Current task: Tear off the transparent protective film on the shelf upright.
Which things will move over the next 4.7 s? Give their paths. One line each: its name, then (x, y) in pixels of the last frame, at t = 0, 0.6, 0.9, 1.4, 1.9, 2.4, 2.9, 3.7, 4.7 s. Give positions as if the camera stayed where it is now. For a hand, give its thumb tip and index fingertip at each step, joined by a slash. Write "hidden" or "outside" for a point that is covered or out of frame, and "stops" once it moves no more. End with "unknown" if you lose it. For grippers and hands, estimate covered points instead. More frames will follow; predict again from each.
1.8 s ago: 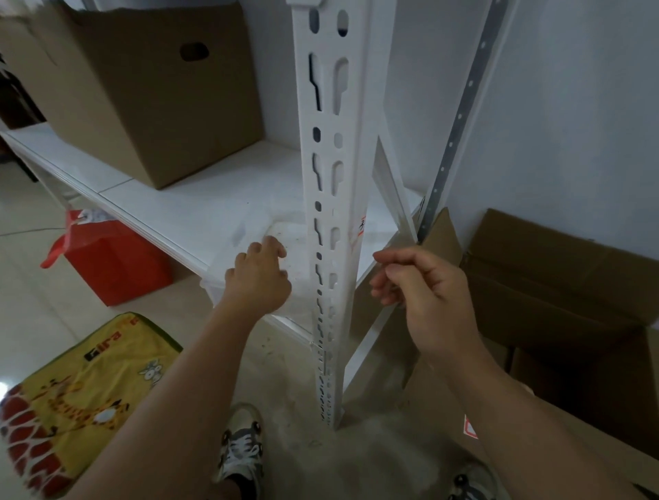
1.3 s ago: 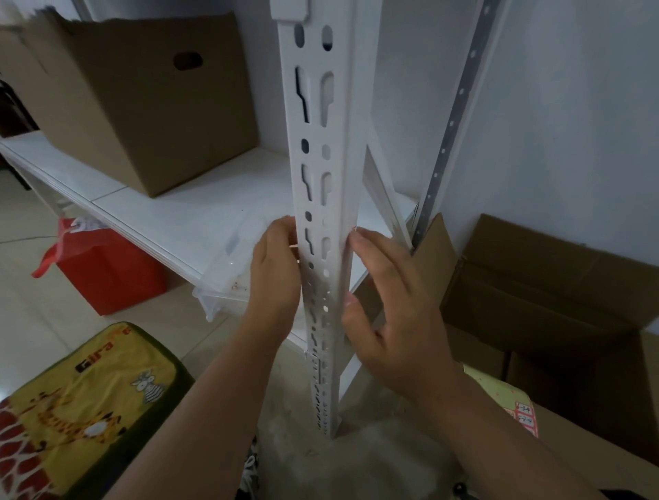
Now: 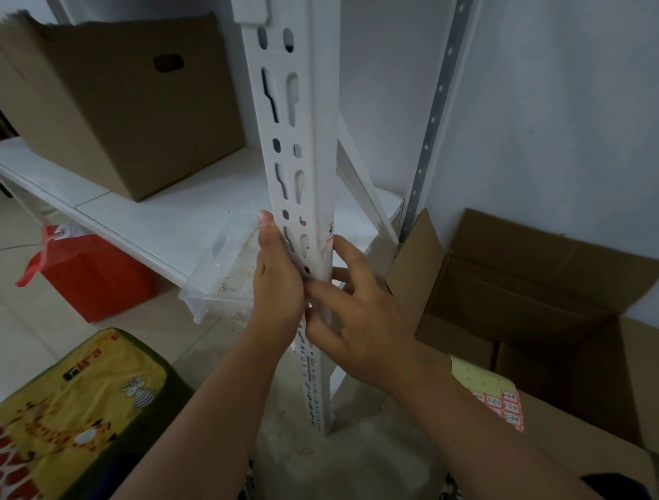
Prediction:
left hand: (269, 213)/(319, 220) (270, 212)/(319, 227) (269, 213)/(319, 229) (265, 213)/(316, 220) (265, 214)/(322, 221) (264, 212)/(322, 223) (264, 214)/(321, 225) (269, 214)/(320, 229) (265, 216)/(327, 233)
right hand: (300, 305)/(299, 280) (337, 250)/(336, 232) (336, 247)/(337, 231) (337, 243)/(335, 234) (338, 242)/(334, 239) (337, 241)/(333, 240) (337, 242)/(332, 242) (345, 235)/(331, 237) (329, 241)/(322, 255)

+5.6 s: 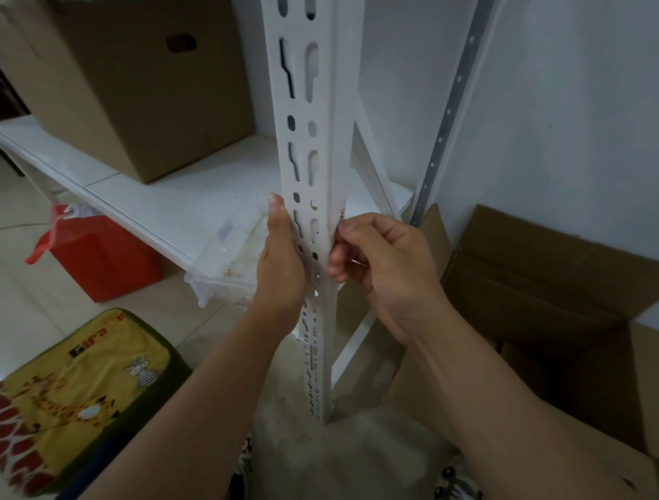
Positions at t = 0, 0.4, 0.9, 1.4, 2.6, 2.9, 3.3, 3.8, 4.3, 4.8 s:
left hand: (272, 201)/(339, 231) (275, 199)/(339, 236) (274, 195)/(338, 220) (272, 200)/(332, 216) (246, 225)/(261, 284) (265, 223)/(263, 257) (265, 252)/(268, 271) (272, 185)/(315, 209) (279, 182)/(332, 202) (281, 187)/(330, 203)
right hand: (340, 225)/(332, 243) (342, 233)/(332, 246) (341, 229)/(331, 243) (343, 223)/(329, 238) (353, 262)/(344, 282) (360, 255)/(350, 272) (358, 249)/(356, 224) (349, 253)/(347, 219) (347, 232)/(345, 226) (347, 239)/(348, 219)

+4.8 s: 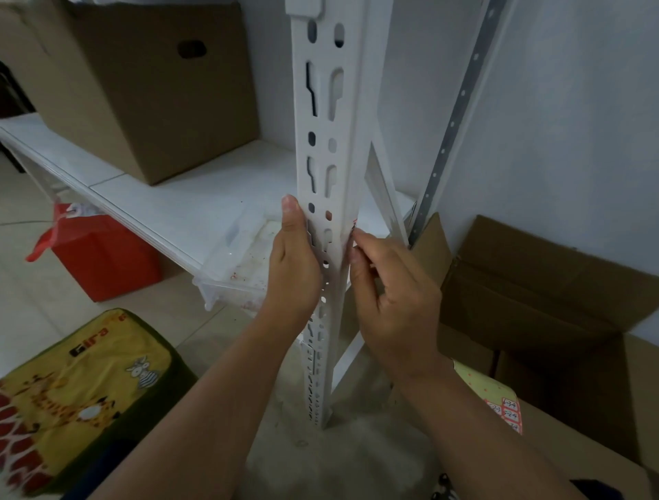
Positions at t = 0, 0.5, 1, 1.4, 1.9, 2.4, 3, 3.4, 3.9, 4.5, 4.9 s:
right hand: (358, 249)/(359, 229) (361, 240)/(362, 218) (361, 238)/(359, 222) (367, 234)/(359, 222) (370, 253)/(359, 246) (361, 231)/(356, 226) (363, 224)/(354, 222) (357, 226)/(351, 223) (367, 226)/(358, 224) (362, 229)/(358, 217) (352, 243)/(342, 247)

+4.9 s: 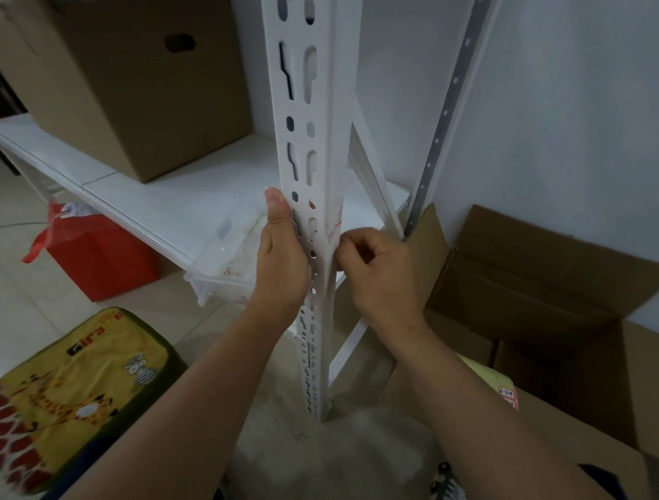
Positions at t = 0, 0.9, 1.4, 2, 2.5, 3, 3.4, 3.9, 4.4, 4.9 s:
left hand: (279, 188)/(329, 202) (274, 193)/(338, 225) (273, 192)/(336, 218) (272, 191)/(335, 215) (273, 187)/(351, 214) (273, 190)/(340, 219) (276, 189)/(350, 226) (278, 190)/(329, 203) (281, 190)/(331, 207) (282, 189)/(324, 204)
right hand: (340, 233)/(331, 238) (339, 218)/(329, 233) (341, 218)/(325, 232) (338, 215)/(330, 228) (339, 216)/(330, 224) (337, 218)/(332, 227) (335, 218)/(328, 225) (339, 214)/(331, 227) (337, 206)/(335, 223) (348, 207)/(345, 217)

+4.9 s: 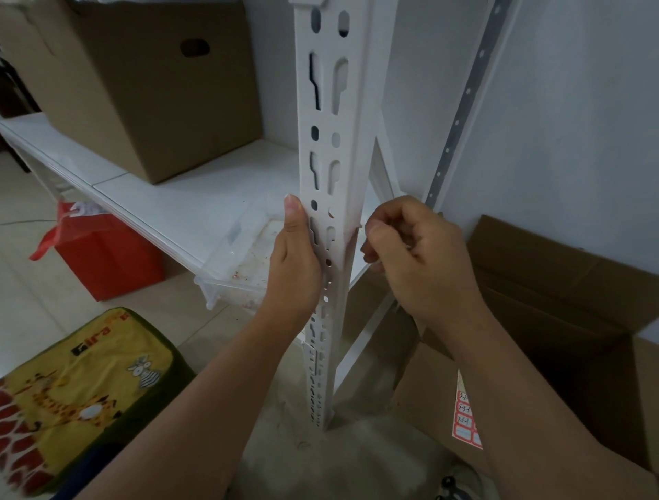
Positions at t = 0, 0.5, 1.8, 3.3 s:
small piece of clear film with red print: (364, 226) (359, 224) (364, 249) hidden
left hand: (300, 197)/(342, 212) (300, 198)/(346, 209) (355, 243)/(364, 244) (278, 241)/(280, 258)
right hand: (367, 217)/(362, 226) (360, 216)/(351, 235) (368, 253)/(362, 262) (386, 252)/(365, 258)

